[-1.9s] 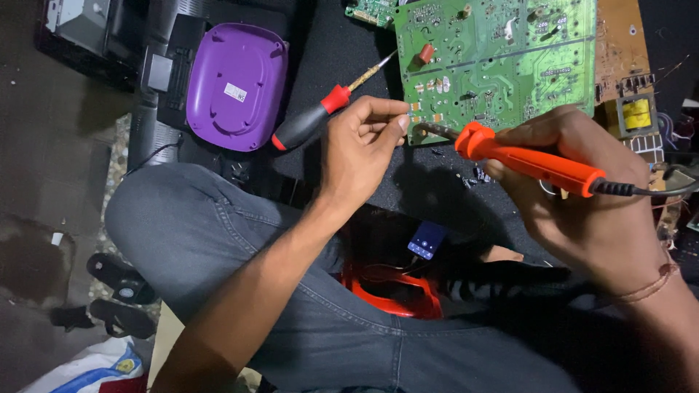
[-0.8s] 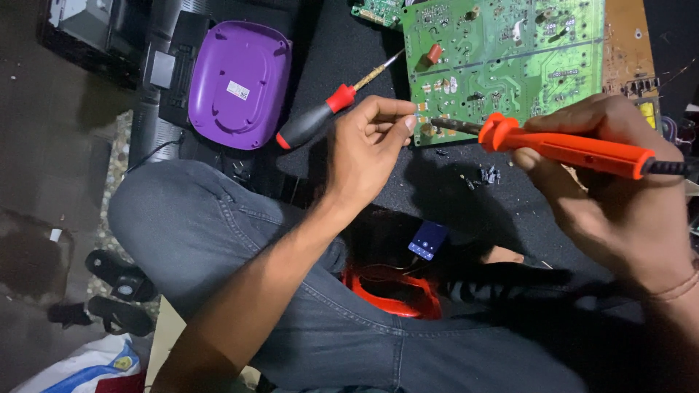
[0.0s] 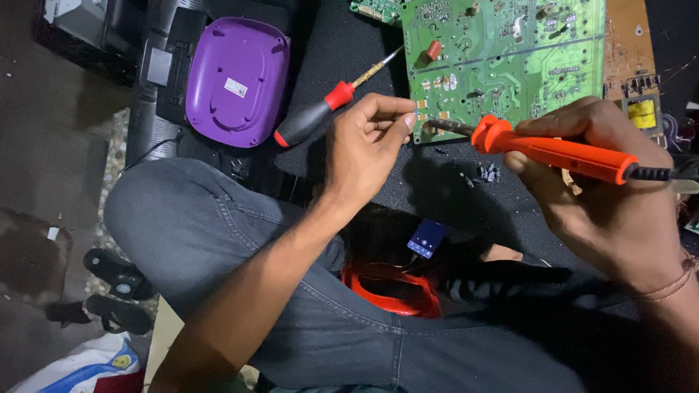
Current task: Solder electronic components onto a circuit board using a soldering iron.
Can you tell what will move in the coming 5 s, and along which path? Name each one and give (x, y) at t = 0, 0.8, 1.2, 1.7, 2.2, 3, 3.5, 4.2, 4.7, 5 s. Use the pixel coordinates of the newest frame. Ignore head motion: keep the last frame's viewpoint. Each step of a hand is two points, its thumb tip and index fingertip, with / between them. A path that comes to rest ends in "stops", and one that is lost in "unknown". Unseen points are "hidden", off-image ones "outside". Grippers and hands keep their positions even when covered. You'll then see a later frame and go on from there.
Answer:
orange soldering iron: (541, 150) (532, 152) (530, 150) (524, 152) (511, 160) (516, 157) (540, 144) stops
right hand: (511, 157)/(531, 137) (501, 155)/(529, 142) (497, 155)/(528, 135) (493, 156)/(526, 142) (490, 162)/(508, 147) (492, 164)/(514, 145) (507, 153)/(533, 135) stops

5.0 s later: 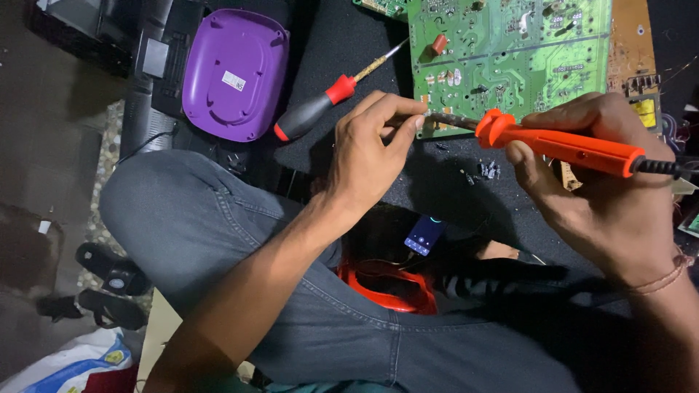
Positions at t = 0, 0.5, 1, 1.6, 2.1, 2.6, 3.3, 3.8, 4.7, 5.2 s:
orange soldering iron: (547, 141) (543, 144) (548, 139) (565, 134) (552, 138) stops
right hand: (510, 148)/(540, 131) (509, 152)/(539, 131) (509, 145)/(541, 127) (525, 137)/(557, 121) (515, 144)/(548, 125) stops

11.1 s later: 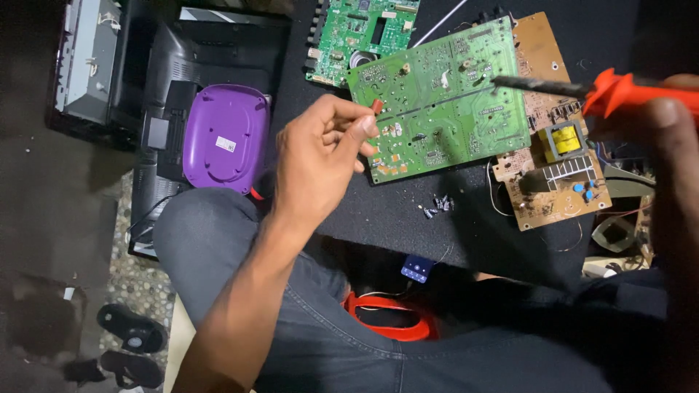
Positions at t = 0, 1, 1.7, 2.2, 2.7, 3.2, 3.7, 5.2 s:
orange soldering iron: (666, 103) (508, 160) (492, 161) (478, 153) (471, 152) (470, 153) (468, 152) (465, 149)
left hand: (368, 127)/(370, 123) (368, 144)/(372, 133) (365, 140)/(370, 134) (359, 140)/(362, 131) (358, 140)/(362, 133) (361, 138)/(365, 130) (362, 137)/(367, 129) (367, 139)/(370, 130)
right hand: (668, 103)/(654, 84) (481, 168)/(502, 153) (466, 171)/(487, 151) (454, 163)/(472, 146) (449, 162)/(465, 144) (450, 164)/(468, 146) (448, 163)/(466, 146) (446, 163)/(454, 146)

